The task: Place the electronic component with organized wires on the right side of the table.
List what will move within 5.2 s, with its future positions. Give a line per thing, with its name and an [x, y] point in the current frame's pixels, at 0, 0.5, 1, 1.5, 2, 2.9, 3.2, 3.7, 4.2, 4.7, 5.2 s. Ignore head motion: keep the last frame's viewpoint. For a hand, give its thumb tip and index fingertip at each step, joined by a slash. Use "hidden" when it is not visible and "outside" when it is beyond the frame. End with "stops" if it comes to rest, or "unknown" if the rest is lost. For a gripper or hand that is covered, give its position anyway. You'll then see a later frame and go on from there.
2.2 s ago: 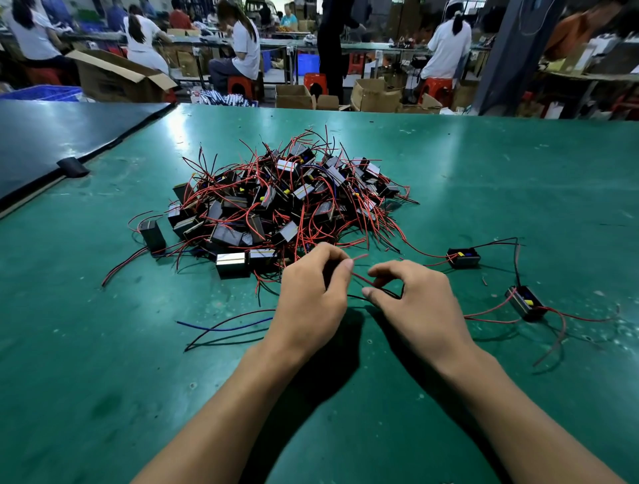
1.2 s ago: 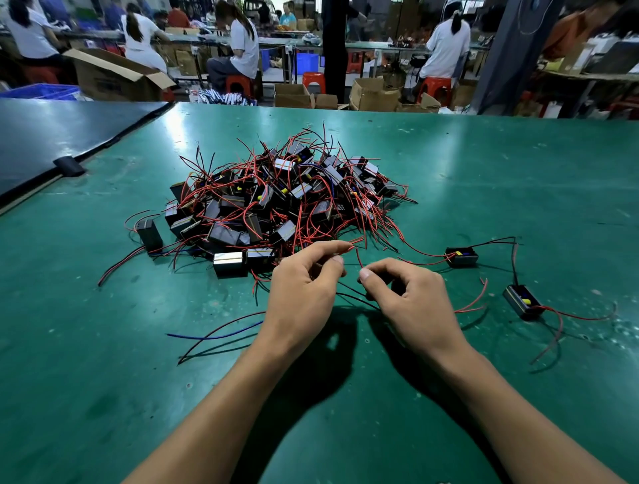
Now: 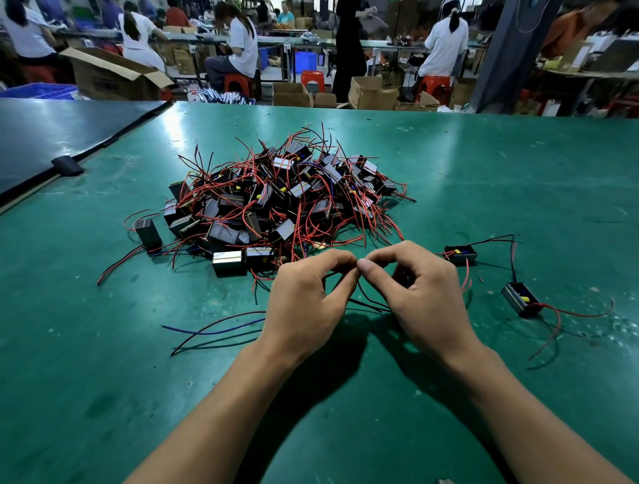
black component with red wires: hidden [400, 317] [402, 321] [402, 320] hidden hidden [412, 325] [411, 323] [409, 321] [410, 334] [400, 347]
left hand: [354, 270]/[354, 262] [358, 275]/[363, 266] [354, 274]/[357, 267] [357, 276]/[360, 273] [354, 278]/[355, 276] [356, 276]/[361, 272] [345, 263]/[341, 274] [325, 291]/[336, 284] [333, 276]/[339, 272] [339, 286]/[340, 272] [347, 288]/[345, 275]
right hand: [363, 264]/[366, 267] [366, 263]/[374, 285] [364, 273]/[362, 263] [364, 272]/[369, 285] [366, 274]/[363, 267] [363, 272]/[365, 286] [378, 261]/[372, 272] [376, 271]/[366, 279] [368, 277]/[361, 281] [362, 281]/[350, 293] [355, 289]/[343, 301]

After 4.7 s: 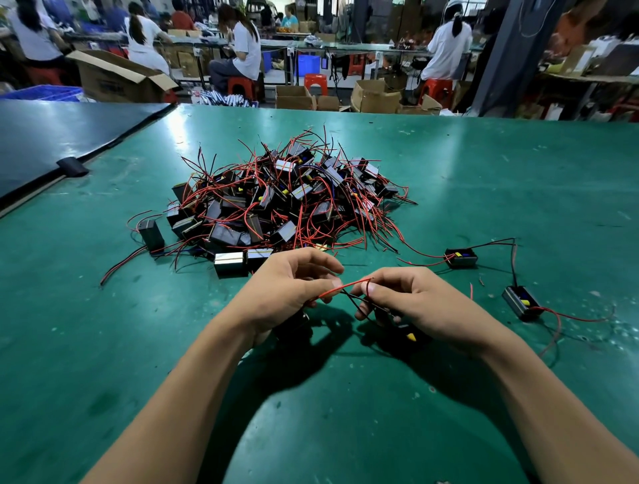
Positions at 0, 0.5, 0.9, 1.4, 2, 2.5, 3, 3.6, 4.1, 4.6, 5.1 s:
black component with red wires: [409, 336] [400, 350] [408, 353] [417, 360] [408, 353] [403, 350] [401, 350] [401, 350] [404, 356] [404, 357] [412, 361]
black component with blue wire: [292, 327] [288, 336] [284, 340] [276, 337] [279, 342] [274, 346] [278, 343] [273, 347] [268, 354] [268, 354] [274, 356]
left hand: [339, 288]/[341, 275] [347, 290]/[345, 277] [349, 296]/[350, 288] [335, 274]/[342, 278] [351, 274]/[352, 272] [338, 267]/[350, 263] [358, 272]/[360, 268] [356, 271]/[354, 273] [355, 279]/[356, 283] [354, 278]/[358, 283] [357, 284]/[360, 289]
right hand: [362, 284]/[351, 296] [355, 291]/[344, 303] [354, 290]/[355, 291] [374, 283]/[375, 285] [367, 286]/[363, 273] [366, 280]/[365, 271] [363, 281]/[362, 273] [357, 284]/[358, 277] [355, 269]/[362, 284] [354, 267]/[363, 286] [357, 268]/[367, 291]

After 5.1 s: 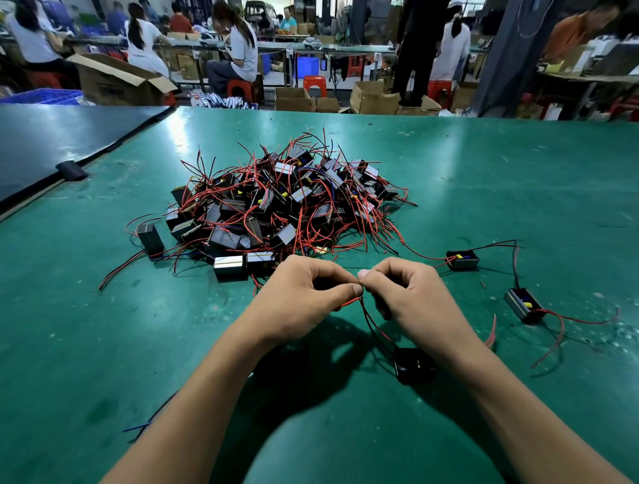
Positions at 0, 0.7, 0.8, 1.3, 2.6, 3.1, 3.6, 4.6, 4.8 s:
black component with blue wire: [275, 361] [265, 359] [265, 360] [263, 360] [262, 363] [260, 361] [257, 362] [266, 363] [301, 326]
left hand: [358, 287]/[361, 293] [351, 286]/[353, 291] [352, 288]/[355, 292] [345, 279]/[347, 287] [346, 285]/[348, 293] [348, 290]/[350, 300] [346, 294]/[347, 302] [355, 286]/[356, 295] [335, 256]/[348, 277]
right hand: [358, 271]/[368, 295] [357, 285]/[359, 287] [357, 283]/[361, 291] [355, 284]/[352, 284] [357, 286]/[358, 281] [360, 285]/[356, 282] [360, 289]/[354, 285] [357, 284]/[363, 295] [385, 259]/[385, 267]

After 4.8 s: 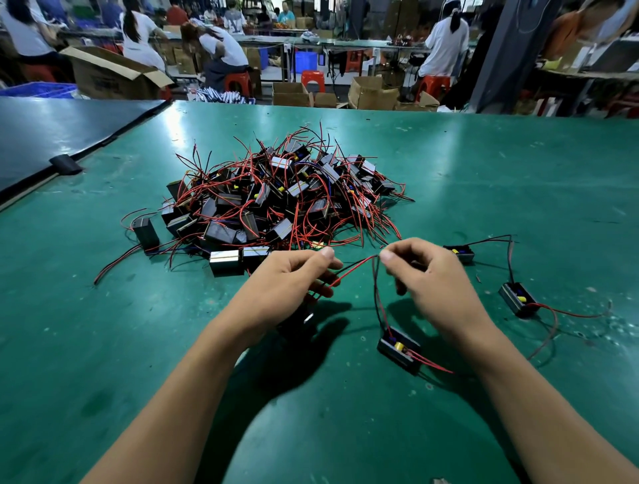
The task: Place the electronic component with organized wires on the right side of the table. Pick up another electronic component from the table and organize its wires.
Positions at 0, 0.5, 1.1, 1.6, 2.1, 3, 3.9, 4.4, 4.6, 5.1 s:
black component with red wires: [399, 350] hidden hidden [492, 271] stops
black component with blue wire: [297, 319] [332, 313] [395, 283] [440, 261] [477, 264] stops
black component with red wires: [283, 229] [283, 229] [283, 229] [283, 229] [283, 229] [280, 233] [316, 276] [264, 232] [245, 230] [247, 222]
black component with red wires: [256, 257] [256, 257] [256, 257] [256, 257] [256, 257] [256, 257] [256, 257] [260, 266] [262, 269] [265, 277]
left hand: [331, 250]/[344, 271] [325, 258]/[342, 268] [316, 257]/[332, 273] [329, 276]/[338, 281] [326, 272]/[333, 274] [262, 249]/[270, 239] [318, 247]/[318, 259] [265, 227]/[272, 231] [242, 223]/[248, 226] [243, 211]/[245, 212]
right hand: [381, 253]/[381, 261] [331, 296]/[332, 285] [416, 276]/[402, 264] [382, 278]/[382, 271] [385, 271]/[399, 256] [281, 236]/[265, 220] [320, 257]/[318, 251] [303, 240]/[298, 236] [265, 262]/[262, 244] [259, 269]/[254, 248]

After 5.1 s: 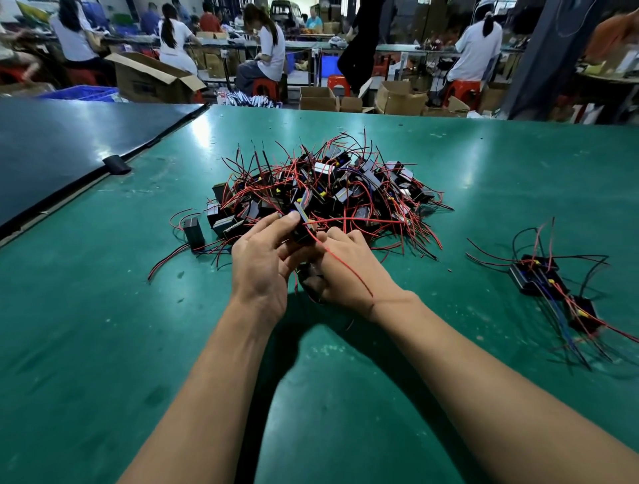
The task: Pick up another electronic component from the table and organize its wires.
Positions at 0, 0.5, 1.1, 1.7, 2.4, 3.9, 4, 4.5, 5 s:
black component with red wires: [303, 226] [305, 234] [371, 285] [388, 323] [392, 327] [398, 316] [398, 316] [390, 309] [393, 324]
black component with red wires: [312, 279] [387, 209] [443, 287] [436, 327] [422, 333] [431, 341] stops
left hand: [297, 214]/[297, 215] [304, 219]/[310, 229] [379, 271]/[381, 280] [394, 303]/[380, 295] [391, 330]/[403, 314] [443, 356]/[406, 267] [445, 356]/[408, 265] [425, 299]/[407, 264] [403, 286]/[399, 271]
right hand: [305, 272]/[299, 251] [390, 205]/[391, 200] [447, 285]/[434, 274] [444, 311]/[440, 297] [426, 355]/[416, 314] [427, 284]/[432, 313] [424, 282]/[434, 309] [422, 284]/[431, 288] [420, 284]/[433, 283]

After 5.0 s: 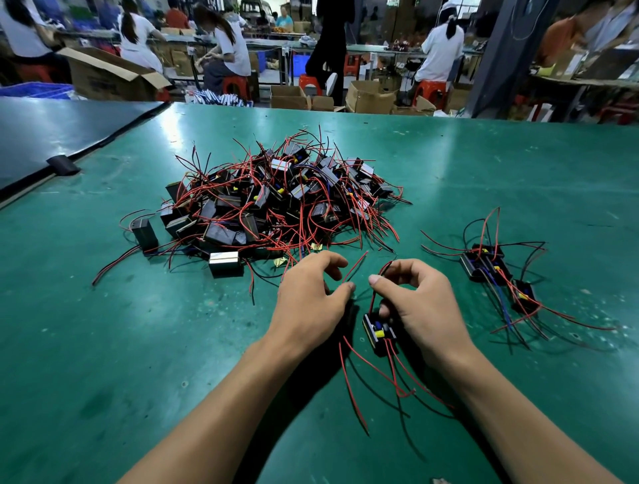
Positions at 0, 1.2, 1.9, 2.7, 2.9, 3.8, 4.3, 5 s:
black component with red wires: [344, 317] [339, 322] [335, 319] [328, 319] [326, 319] [325, 318] [332, 322] [332, 321]
black component with red wires: [379, 330] [369, 325] [364, 326] [356, 328] [354, 327] [353, 328] [351, 325] [353, 316]
left hand: [354, 280]/[349, 266] [354, 283]/[355, 275] [353, 280]/[358, 274] [346, 282]/[352, 278] [344, 280]/[350, 277] [344, 282]/[349, 278] [355, 276]/[357, 277] [347, 266]/[350, 256]
right hand: [370, 277]/[382, 276] [379, 270]/[388, 274] [376, 261]/[362, 261] [372, 276]/[370, 272] [372, 275]/[371, 275] [369, 274]/[372, 280] [377, 260]/[373, 265] [376, 260]/[374, 261]

